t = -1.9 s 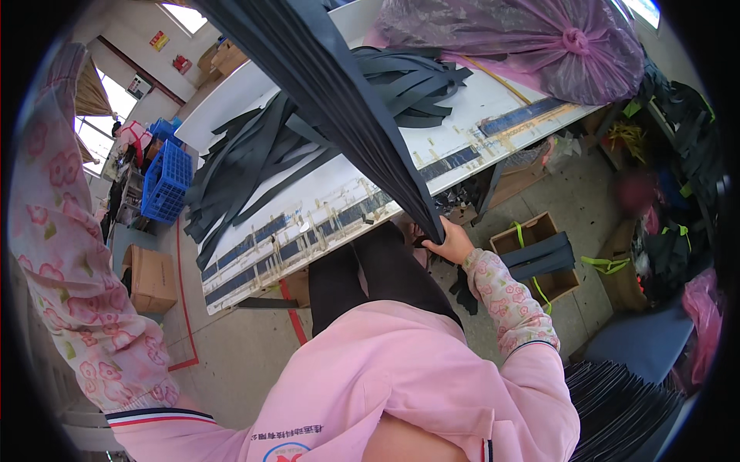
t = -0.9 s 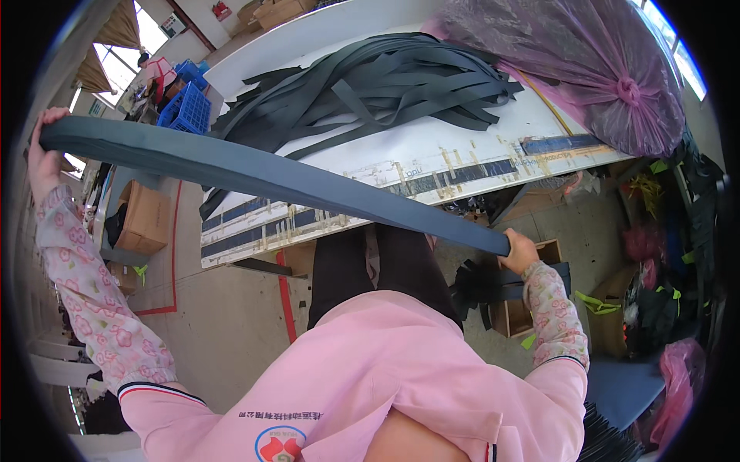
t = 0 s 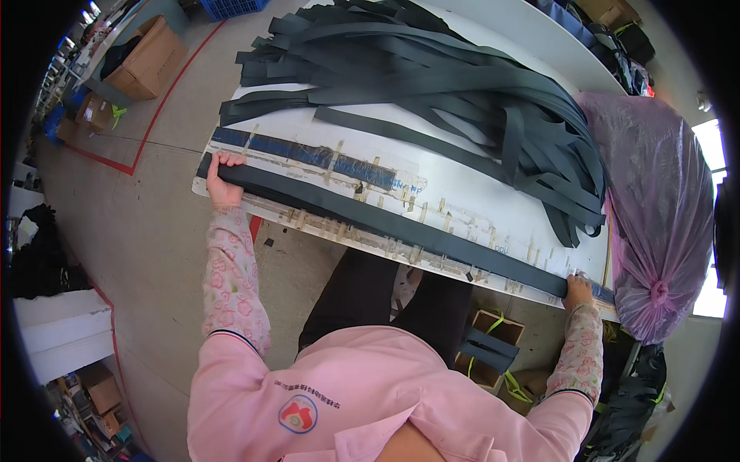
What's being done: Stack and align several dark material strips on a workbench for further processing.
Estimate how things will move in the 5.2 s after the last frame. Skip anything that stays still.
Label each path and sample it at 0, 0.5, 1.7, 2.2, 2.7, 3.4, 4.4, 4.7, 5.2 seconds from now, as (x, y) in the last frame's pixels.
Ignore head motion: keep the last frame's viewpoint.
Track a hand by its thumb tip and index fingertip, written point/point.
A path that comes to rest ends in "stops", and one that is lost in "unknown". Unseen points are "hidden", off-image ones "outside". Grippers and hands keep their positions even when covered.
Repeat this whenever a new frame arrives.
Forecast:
stack of dark fabric strips: (391, 225) (345, 213) (265, 183) (266, 185) (296, 197) (372, 222) (395, 226) (375, 222) (379, 222)
left hand: (214, 154)/(217, 159) (215, 160)/(218, 164) (225, 195)/(213, 185) (221, 171)/(218, 168) (223, 175)/(221, 172) (213, 175)/(214, 171) (210, 171)/(210, 167) (212, 172)/(210, 170) (271, 185)/(269, 178)
right hand: (568, 296)/(570, 281) (406, 188)/(401, 165) (252, 165)/(253, 149) (251, 168)/(253, 152) (296, 214)/(275, 189) (437, 260)/(451, 228) (498, 278)/(504, 249) (420, 272)/(429, 230) (394, 270)/(396, 234)

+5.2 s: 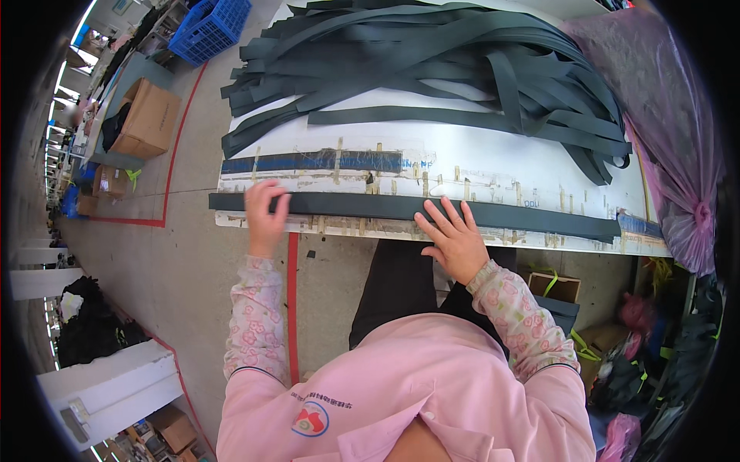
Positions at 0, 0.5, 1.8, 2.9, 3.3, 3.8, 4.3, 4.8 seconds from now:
stack of dark fabric strips: (399, 208) (405, 205) (456, 191) (457, 191) (454, 192) (453, 192) (447, 187) (417, 194)
left hand: (286, 200)/(282, 194) (363, 221)/(359, 212) (320, 212)/(317, 206) (320, 214)/(319, 208) (319, 214)/(316, 208) (321, 213)/(319, 208) (317, 211)/(314, 206) (323, 216)/(318, 212)
right hand: (427, 253)/(419, 215) (433, 245)/(429, 215) (574, 239)/(587, 203) (592, 225)/(588, 205) (582, 233)/(583, 197) (585, 224)/(582, 218) (554, 219)/(574, 200) (598, 244)/(611, 221)

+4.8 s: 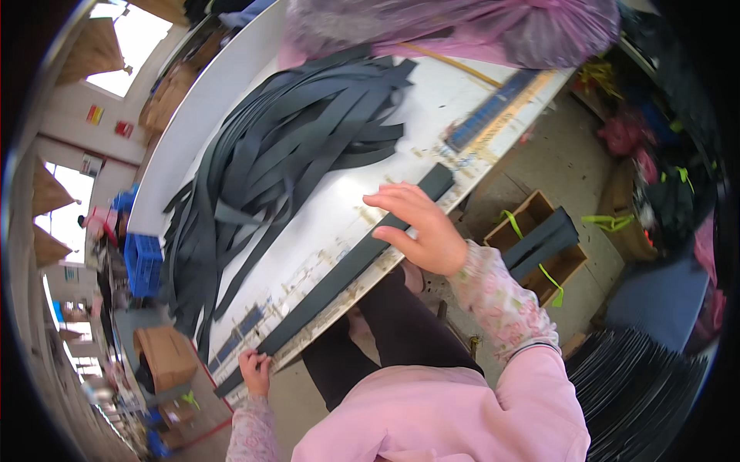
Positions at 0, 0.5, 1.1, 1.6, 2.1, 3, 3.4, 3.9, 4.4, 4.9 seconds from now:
stack of dark fabric strips: (335, 281) (340, 296) stops
small white chalk piece: hidden (288, 306) (288, 306) (288, 306) (293, 294) (278, 317) (278, 346) (278, 346) (289, 335) (327, 304)
left hand: (269, 359)/(263, 360) (282, 353)/(275, 353) stops
right hand: (384, 241)/(375, 205) outside (164, 461)/outside (176, 449)/(180, 459) (295, 294)/(295, 286) (276, 316)/(278, 308) (280, 346)/(275, 341) (278, 346)/(278, 342) (288, 334)/(290, 330) (327, 302)/(329, 299)

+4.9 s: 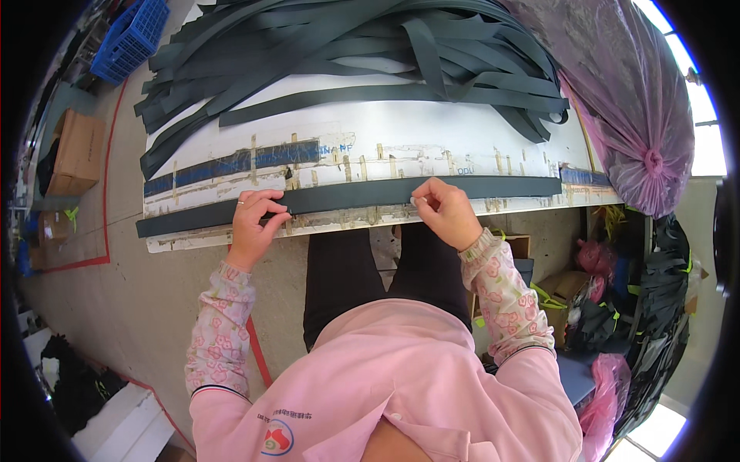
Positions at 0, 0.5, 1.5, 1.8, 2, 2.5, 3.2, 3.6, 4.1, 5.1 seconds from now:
stack of dark fabric strips: (353, 194) (353, 194) (363, 187) (334, 193) (326, 194) (333, 190) (344, 194) (353, 193) (356, 192) (334, 192)
small white chalk piece: (414, 201) (408, 203) (337, 184) (319, 194) (302, 213) (309, 219) (411, 201) (415, 198) (316, 187) (302, 212)
left hand: (287, 217)/(282, 212) (282, 217)/(278, 213) (260, 204)/(259, 199) (289, 204)/(287, 192) (288, 209)/(283, 198) (292, 208)/(288, 197) (293, 218)/(281, 199) (291, 215)/(281, 198) (266, 205)/(267, 195) (292, 209)/(291, 197)
right hand: (419, 200)/(422, 198) (414, 202)/(415, 201) (341, 196)/(334, 158) (320, 196)/(323, 189) (305, 212)/(306, 206) (315, 213)/(315, 207) (417, 202)/(419, 199) (416, 201)/(415, 197) (327, 185)/(326, 160) (307, 211)/(307, 206)

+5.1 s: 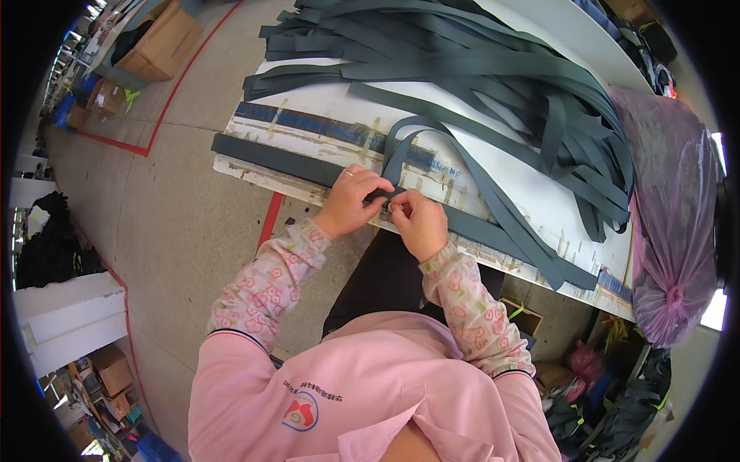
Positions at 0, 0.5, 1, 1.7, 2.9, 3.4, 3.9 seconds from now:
stack of dark fabric strips: (402, 200) (428, 210) (437, 214) (423, 209) (408, 201) (400, 197) (428, 210)
small white chalk piece: (391, 208) (488, 243) (483, 244) (425, 259) (403, 208) (391, 206) (491, 241)
right hand: (396, 209)/(397, 204) (495, 244)/(496, 243) (487, 245)/(489, 244) (430, 262)/(430, 238) (406, 210)/(408, 205) (396, 209)/(398, 206) (494, 241)/(495, 240)

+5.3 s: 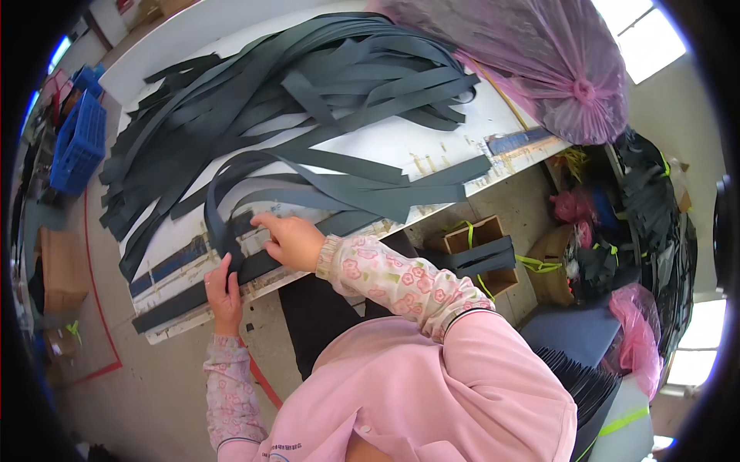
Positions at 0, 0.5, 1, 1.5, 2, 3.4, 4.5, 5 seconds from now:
stack of dark fabric strips: (318, 233) (258, 260) (269, 258) (293, 245) (298, 243) (260, 258) hidden (307, 240)
small white chalk piece: (268, 243) (260, 272) (293, 253) (351, 230) (354, 225) (262, 272) (351, 234) (296, 285)
left hand: (235, 274)/(231, 257) (253, 272)/(248, 256) (254, 271)/(250, 255) (258, 278)/(246, 257) (257, 277)/(246, 257) (254, 271)/(250, 251) unknown
right hand: (267, 244)/(257, 219) (263, 270)/(264, 267) (296, 250)/(296, 249) (356, 228)/(357, 227) (356, 228)/(354, 225) (266, 268)/(266, 264) (356, 229)/(354, 226) (303, 287)/(294, 277)

